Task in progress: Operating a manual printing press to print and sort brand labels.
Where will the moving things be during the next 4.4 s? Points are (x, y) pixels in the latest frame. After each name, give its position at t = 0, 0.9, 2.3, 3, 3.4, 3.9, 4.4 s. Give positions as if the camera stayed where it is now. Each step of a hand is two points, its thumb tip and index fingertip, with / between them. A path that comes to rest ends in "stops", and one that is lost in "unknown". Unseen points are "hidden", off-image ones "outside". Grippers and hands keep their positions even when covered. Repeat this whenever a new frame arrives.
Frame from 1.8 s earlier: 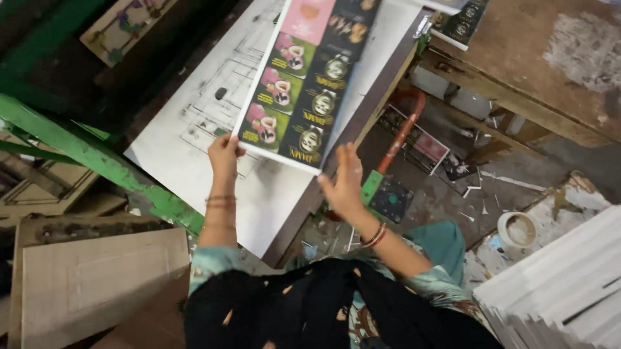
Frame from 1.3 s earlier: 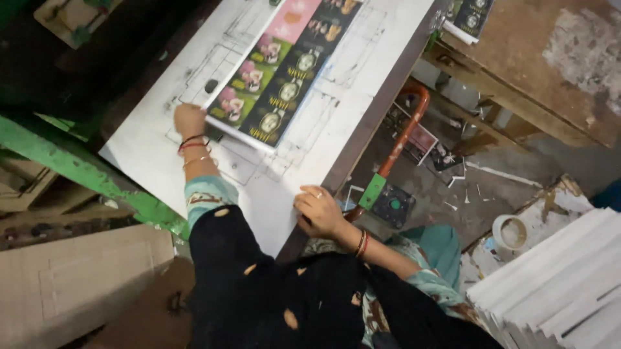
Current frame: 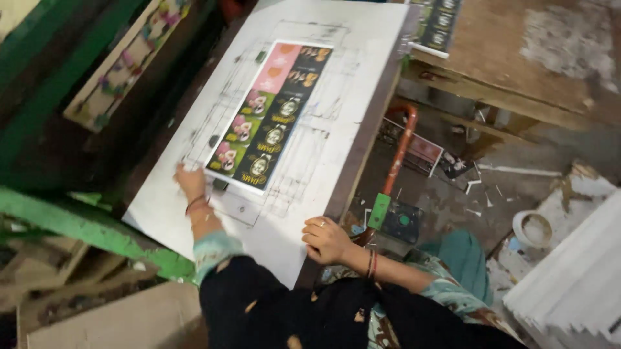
printed label sheet: hidden hidden outside outside outside outside (377, 159)
left hand: (199, 166)/(182, 161) (369, 290)/(374, 271) (449, 327)/(459, 308) (465, 334)/(474, 315) (487, 346)/(499, 325) (523, 329)/(527, 296) (327, 259)/(315, 235)
right hand: (309, 246)/(307, 240) (384, 237)/(397, 222) outside outside unknown

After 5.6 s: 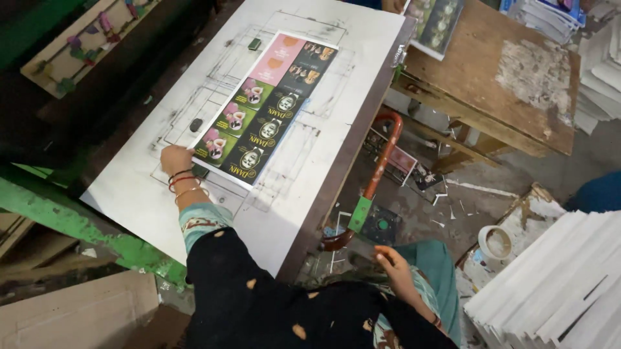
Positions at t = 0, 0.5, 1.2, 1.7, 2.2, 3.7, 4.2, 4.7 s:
left hand: (195, 150)/(187, 151) (192, 143)/(183, 144) (164, 196)/(139, 189) (362, 323)/(369, 293) (370, 335)/(379, 311) (417, 337)/(428, 317) (415, 331)/(426, 311) outside
right hand: (379, 255)/(375, 248) (375, 250)/(371, 245) (366, 253)/(373, 230) (371, 252)/(383, 233) (384, 274)/(387, 249) outside outside outside

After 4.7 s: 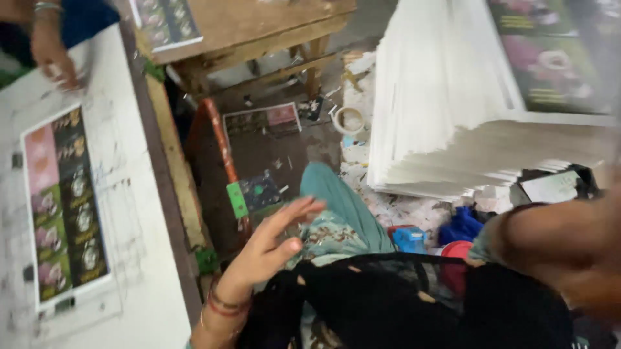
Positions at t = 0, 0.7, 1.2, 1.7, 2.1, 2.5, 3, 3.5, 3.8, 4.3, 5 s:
printed label sheet: (558, 44) (203, 131) (51, 206) (52, 223) (112, 186) (105, 162) (96, 181) (89, 186) (80, 189) (62, 189) (62, 189)
left hand: (298, 241)/(306, 195) (220, 236)/(203, 222) (145, 286)/(114, 285) (161, 306)/(144, 307) (134, 280)/(136, 277) (95, 247)/(92, 253) (79, 274)/(77, 280) (69, 277)/(66, 281) (65, 290)/(48, 296) (233, 246)/(225, 238) (269, 247)/(266, 236)
right hand: (479, 244)/(484, 236) (274, 167)/(269, 146) (202, 206)/(199, 190) (181, 229)/(180, 217) (190, 218)/(185, 201) (200, 287)/(182, 280) (208, 289)/(188, 280) (210, 286)/(189, 277) (207, 286)/(187, 278) (261, 202)/(255, 184) (267, 200)/(262, 181)

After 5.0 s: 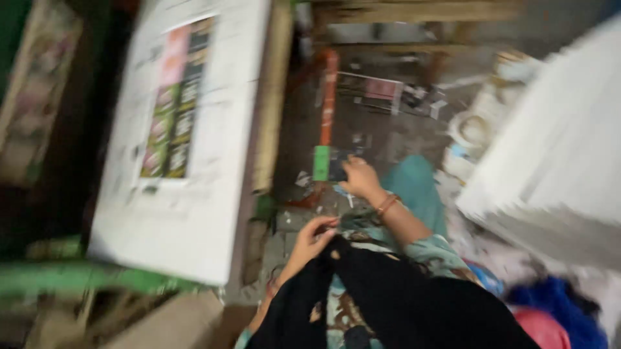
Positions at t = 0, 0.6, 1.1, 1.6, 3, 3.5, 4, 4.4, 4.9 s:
printed label sheet: hidden outside outside (481, 99) (408, 55) (191, 85) (164, 76) (198, 99) (189, 100)
left hand: (332, 232)/(333, 220) (329, 229)/(331, 218) (352, 231)/(355, 216) (411, 191)/(404, 157) (302, 177)/(301, 167) (169, 179)/(166, 172) (119, 137)/(118, 129) (158, 166)/(154, 165) (157, 174)/(151, 178)
right hand: (343, 183)/(345, 162) outside outside (451, 245)/(470, 217) (399, 165)/(413, 147) (258, 199)/(257, 155) (247, 227)/(239, 211) (247, 224)/(235, 209) (244, 222)/(233, 206)

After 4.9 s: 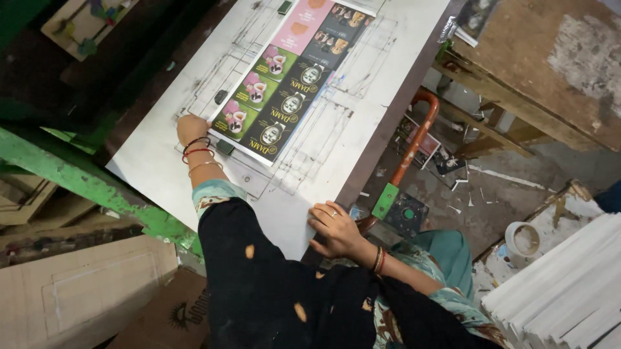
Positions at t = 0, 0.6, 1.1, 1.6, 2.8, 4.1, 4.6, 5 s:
left hand: (210, 125)/(200, 125) (208, 123)/(204, 122) (204, 124)/(200, 123) (202, 128)/(182, 117) (417, 310)/(425, 300) (397, 309)/(404, 296) (338, 298)/(345, 287) (357, 327)/(365, 316)
right hand: (313, 242)/(310, 220) (313, 240)/(311, 220) (316, 240)/(313, 220) (314, 239)/(314, 221) (413, 242)/(430, 218) (487, 278)/(486, 275) (439, 289)/(455, 284) (450, 283)/(462, 279)

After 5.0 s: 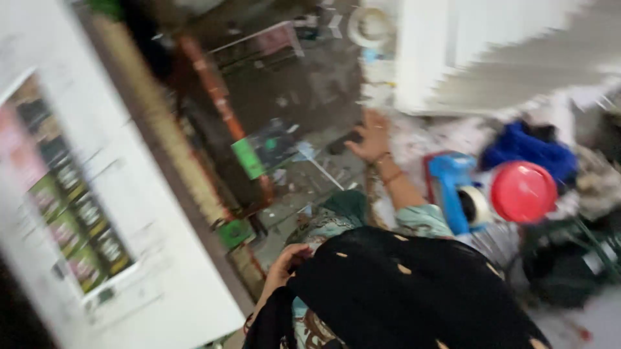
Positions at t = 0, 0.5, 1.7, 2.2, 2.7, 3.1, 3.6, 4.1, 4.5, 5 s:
blue tape dispenser: (454, 192) (454, 192) (476, 149) stops
tub with red lid: (523, 192) (523, 192) (523, 192) (551, 123) (561, 117) (560, 122) stops
worn white-topped table: (456, 131) (456, 131) (456, 131) (456, 131) (456, 131) (456, 131) (456, 131) (456, 131) (456, 131) (476, 121)
left hand: (304, 263)/(306, 247) (386, 180)/(384, 178) (371, 180)/(364, 178) (373, 182)/(366, 176) (377, 184)/(370, 178) (387, 182)/(380, 179) (387, 174)/(380, 174) (371, 172)/(361, 179) (378, 151)/(363, 159) (367, 160)/(353, 168)
right hand: (347, 144)/(355, 129) (562, 218)/(558, 218) (489, 176)/(518, 144) (529, 147)/(563, 129) (568, 129)/(568, 118) (521, 193)/(526, 192) (466, 206)/(466, 206) (547, 180)/(542, 190) (551, 187)/(550, 196) (552, 208)/(545, 217)

